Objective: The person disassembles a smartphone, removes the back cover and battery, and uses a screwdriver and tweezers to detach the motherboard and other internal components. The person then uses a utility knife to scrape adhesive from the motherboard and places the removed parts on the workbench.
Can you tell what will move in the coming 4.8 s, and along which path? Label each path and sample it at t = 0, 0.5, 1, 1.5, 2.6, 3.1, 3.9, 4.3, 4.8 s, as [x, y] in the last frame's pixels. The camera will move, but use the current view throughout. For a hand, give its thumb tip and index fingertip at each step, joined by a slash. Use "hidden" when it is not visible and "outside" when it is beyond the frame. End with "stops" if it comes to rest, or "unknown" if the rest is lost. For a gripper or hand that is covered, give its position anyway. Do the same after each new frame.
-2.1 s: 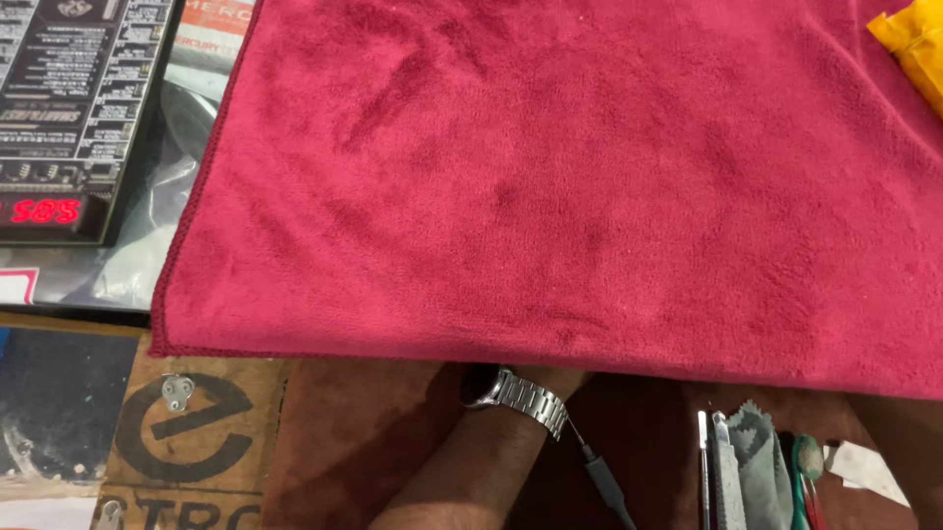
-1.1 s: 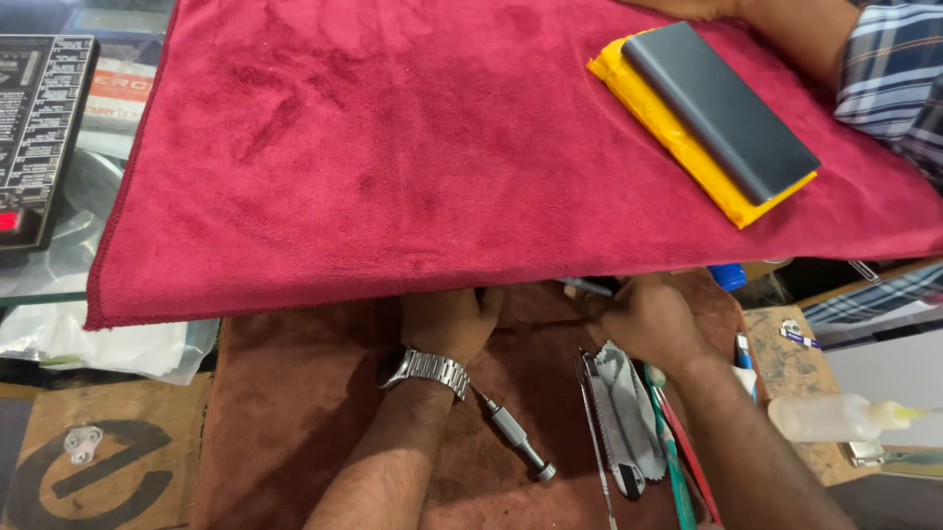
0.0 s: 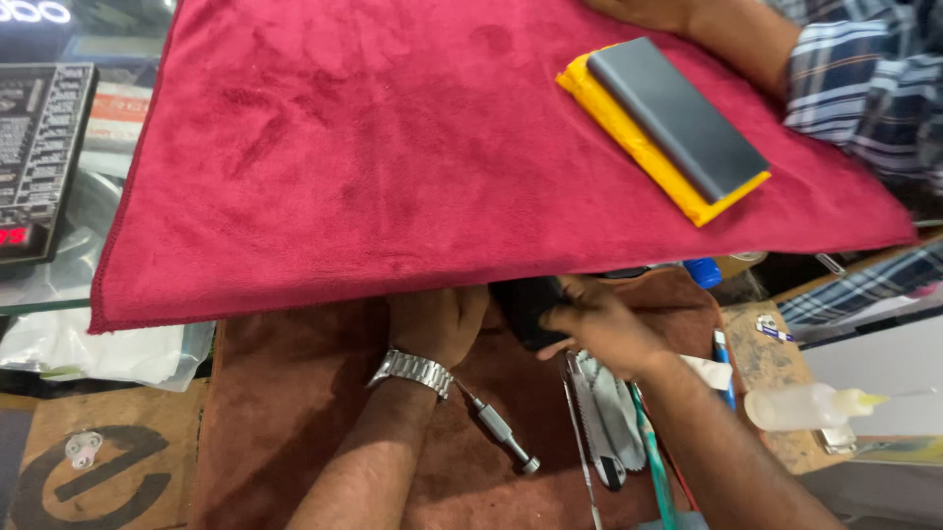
smartphone body: [530, 311] [436, 388] [454, 411] [464, 441] [438, 459] [454, 459] [392, 458] [414, 478] [458, 509]
black phone back cover: hidden hidden hidden hidden [481, 462] [432, 439] [459, 446] [523, 382] [500, 388]
left hand: [487, 274]/[472, 257] [419, 365]/[414, 343] [424, 357]/[478, 354] [509, 464]/[404, 351] [450, 458]/[458, 369] [463, 452]/[465, 426] [361, 426]/[407, 405] [377, 455]/[437, 406] [435, 462]/[491, 447]
right hand: [544, 317]/[528, 284] [510, 485]/[513, 403] [584, 472]/[596, 418] [515, 527]/[484, 447] [519, 523]/[488, 428] outside/[467, 446] [486, 469]/[465, 431] [541, 391]/[526, 381] [527, 412]/[511, 385]

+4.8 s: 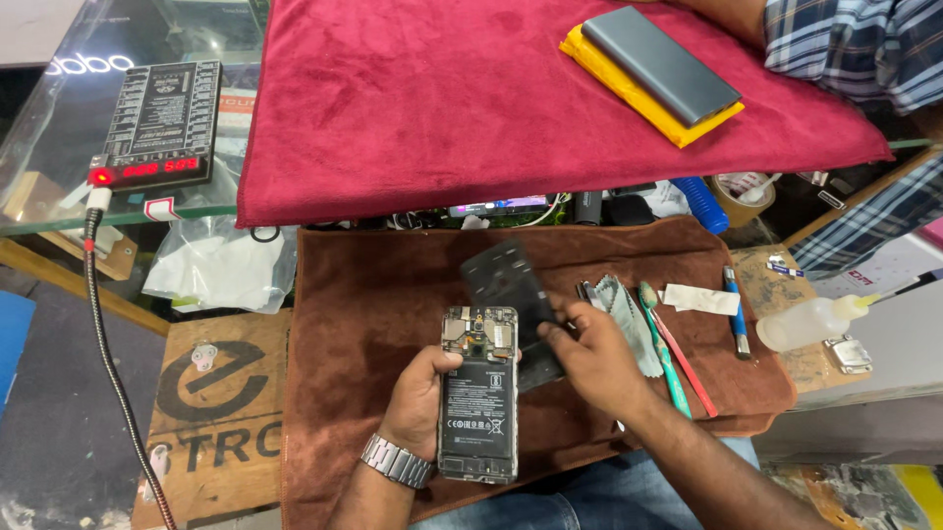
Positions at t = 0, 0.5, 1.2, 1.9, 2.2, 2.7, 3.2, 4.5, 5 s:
smartphone body: [479, 395] [492, 399] [498, 412] [499, 412] [500, 413] [502, 414] [503, 418] [552, 363] [526, 377]
black phone back cover: [511, 302] [436, 329] [436, 329] [436, 329] [436, 329] [436, 329] [436, 329] [466, 348] [420, 326]
left hand: [459, 355]/[506, 350] [503, 380]/[508, 347] [502, 395]/[514, 329] [503, 390]/[514, 331] [504, 392]/[517, 333] [506, 398]/[522, 338] [510, 405]/[530, 351] [458, 394]/[458, 368] [454, 360]/[441, 340]
right hand: [538, 330]/[524, 310] [521, 345]/[521, 335] [519, 377]/[523, 365] [530, 385]/[530, 365] [524, 375]/[529, 368] [524, 380]/[526, 370] [525, 383]/[528, 375] [574, 369]/[550, 329] [544, 387]/[559, 303]

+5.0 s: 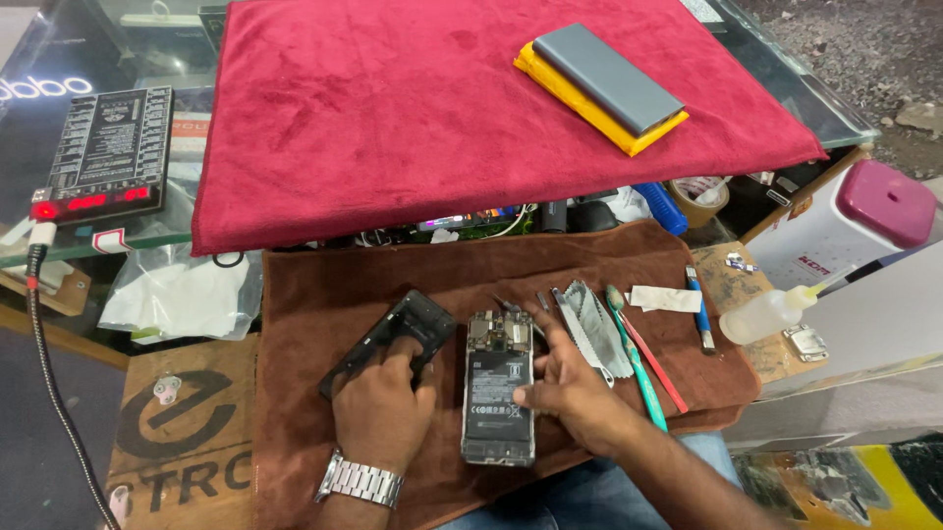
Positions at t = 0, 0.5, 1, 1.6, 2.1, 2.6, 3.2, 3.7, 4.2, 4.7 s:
smartphone body: [500, 387] [470, 400] [470, 395] [467, 410] [467, 407] [487, 399] [489, 398] [486, 401] [452, 413] [452, 413]
silver precision screwdriver: [516, 311] [516, 311] [516, 311] [536, 336] [543, 339] [562, 336] [571, 342] [574, 344] [566, 344] [554, 341]
left hand: [428, 375]/[414, 356] [479, 415]/[442, 364] [467, 445]/[454, 354] [463, 459]/[463, 372] [453, 389]/[451, 363] [463, 378]/[467, 371] [463, 378]/[462, 362] [468, 378]/[466, 369] [392, 360]/[380, 355] [417, 370]/[418, 359]
right hand: [517, 396]/[528, 312] [499, 414]/[522, 355] [562, 378]/[577, 372] [548, 357]/[567, 346] [534, 359]/[555, 308] [544, 356]/[579, 304] [545, 361]/[580, 308] stops

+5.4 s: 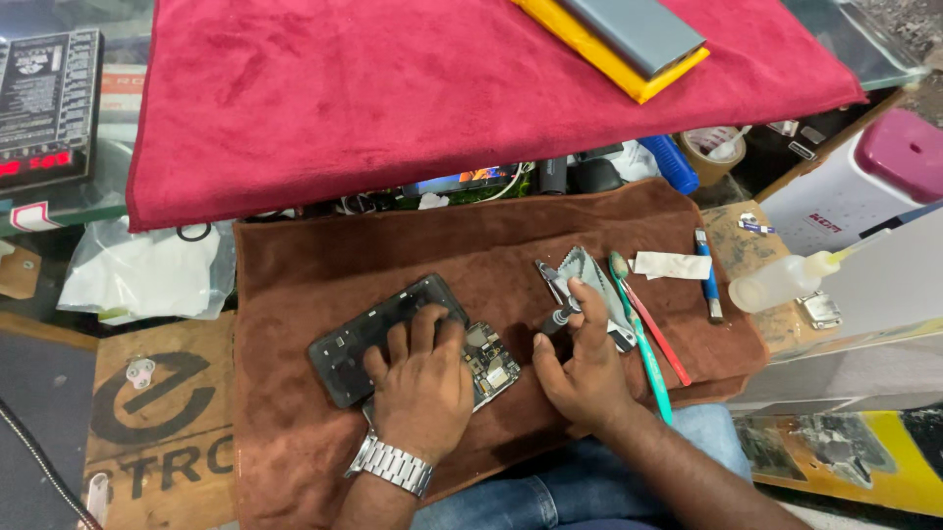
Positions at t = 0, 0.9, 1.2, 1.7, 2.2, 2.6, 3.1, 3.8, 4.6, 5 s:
smartphone body: [480, 374] [481, 371] [483, 371] [484, 371] [483, 369] [481, 367] [480, 366] [485, 358] [495, 367] [492, 356]
left hand: [462, 368]/[457, 328] [458, 360]/[466, 339] [461, 359]/[464, 344] [464, 358]/[460, 326] [461, 354]/[456, 332] [468, 359]/[459, 332] [466, 355]/[460, 336] [487, 397]/[492, 377] [491, 391]/[496, 361] [491, 397]/[501, 370]
right hand: [542, 340]/[578, 280] [542, 339]/[579, 279] [544, 339]/[581, 279] [543, 341]/[581, 281] [542, 340]/[580, 280] [508, 368]/[553, 291] [507, 367]/[548, 294] [511, 366]/[548, 299] stops

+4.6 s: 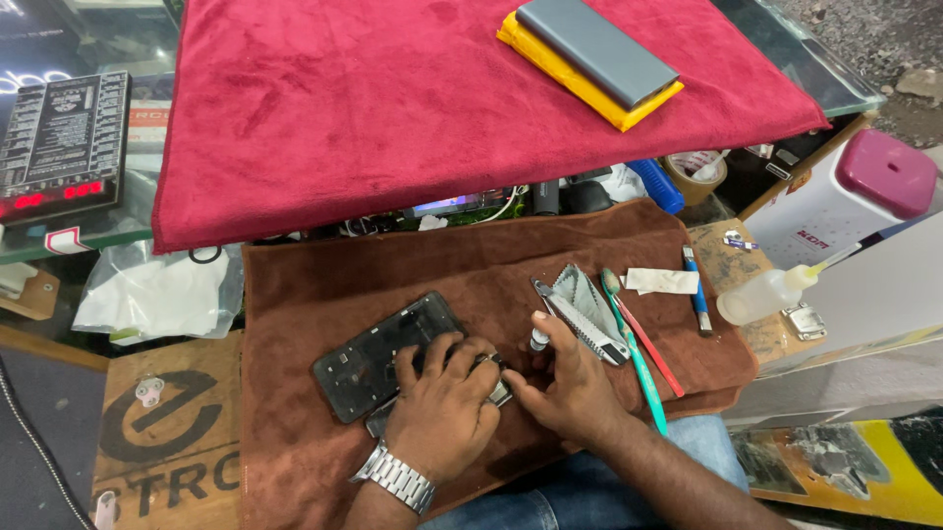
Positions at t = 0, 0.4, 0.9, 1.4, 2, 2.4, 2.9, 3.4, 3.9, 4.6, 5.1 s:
smartphone body: [489, 383] [486, 372] [489, 378] [487, 378] [489, 376] [486, 384] [486, 392] [473, 370] stops
silver precision screwdriver: [539, 340] [538, 338] [536, 339] [534, 339] [504, 345] stops
red tweezers: [650, 346] [650, 346] [650, 346] [650, 346] [650, 346] [650, 346] [621, 310] [636, 310] [518, 405] [515, 391] [516, 379]
left hand: [486, 406]/[491, 377] [486, 412]/[496, 385] [488, 410]/[493, 386] [494, 414]/[481, 407] [503, 401]/[469, 410] [482, 366]/[465, 369] [501, 427]/[500, 360] [493, 386]/[484, 356] [459, 380]/[475, 358] [471, 383]/[476, 360] [478, 392]/[482, 360]
right hand: [508, 377]/[539, 313] [509, 378]/[539, 312] [508, 378]/[536, 312] [517, 369]/[537, 313] [528, 356]/[541, 330] [585, 334]/[592, 333] [633, 322]/[647, 324] [638, 319]/[630, 320] [518, 415]/[514, 397] [519, 408]/[514, 397] [524, 388]/[523, 377]

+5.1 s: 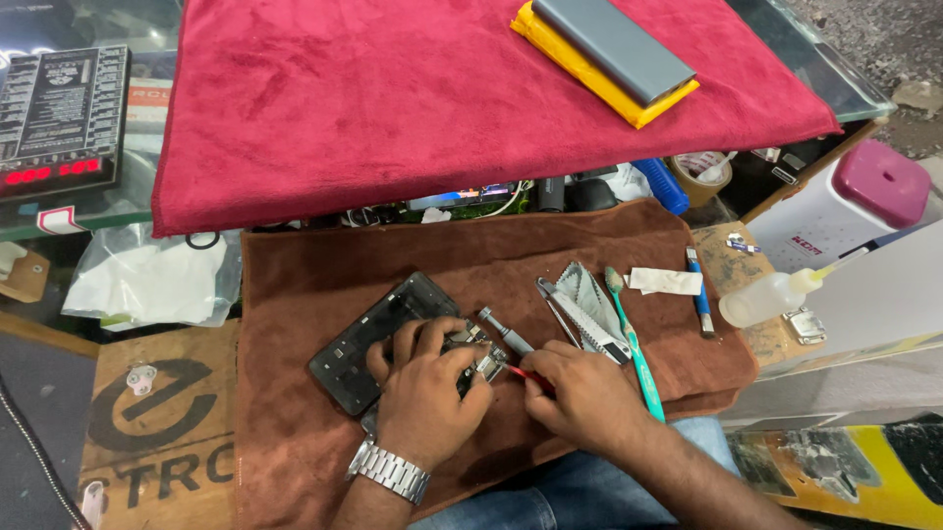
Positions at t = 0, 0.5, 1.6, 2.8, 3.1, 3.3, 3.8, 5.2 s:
smartphone body: [476, 358] [476, 357] [475, 356] [480, 366] [482, 364] [482, 365] [475, 366] [470, 386]
red tweezers: [520, 374] [516, 367] [518, 380] [516, 372] [516, 372] [517, 371] [519, 370] [578, 375]
left hand: [483, 386]/[486, 354] [483, 383]/[486, 354] [496, 383]/[500, 369] [483, 368]/[482, 369] [485, 366]/[482, 367] [485, 363]/[482, 368] [461, 350]/[461, 344] [484, 387]/[450, 333]
right hand: [528, 383]/[527, 372] [533, 385]/[526, 366] [528, 393]/[525, 375] [529, 387]/[528, 374] [528, 385]/[528, 374] [529, 386]/[528, 373] [529, 386]/[532, 374] [580, 347]/[562, 329]

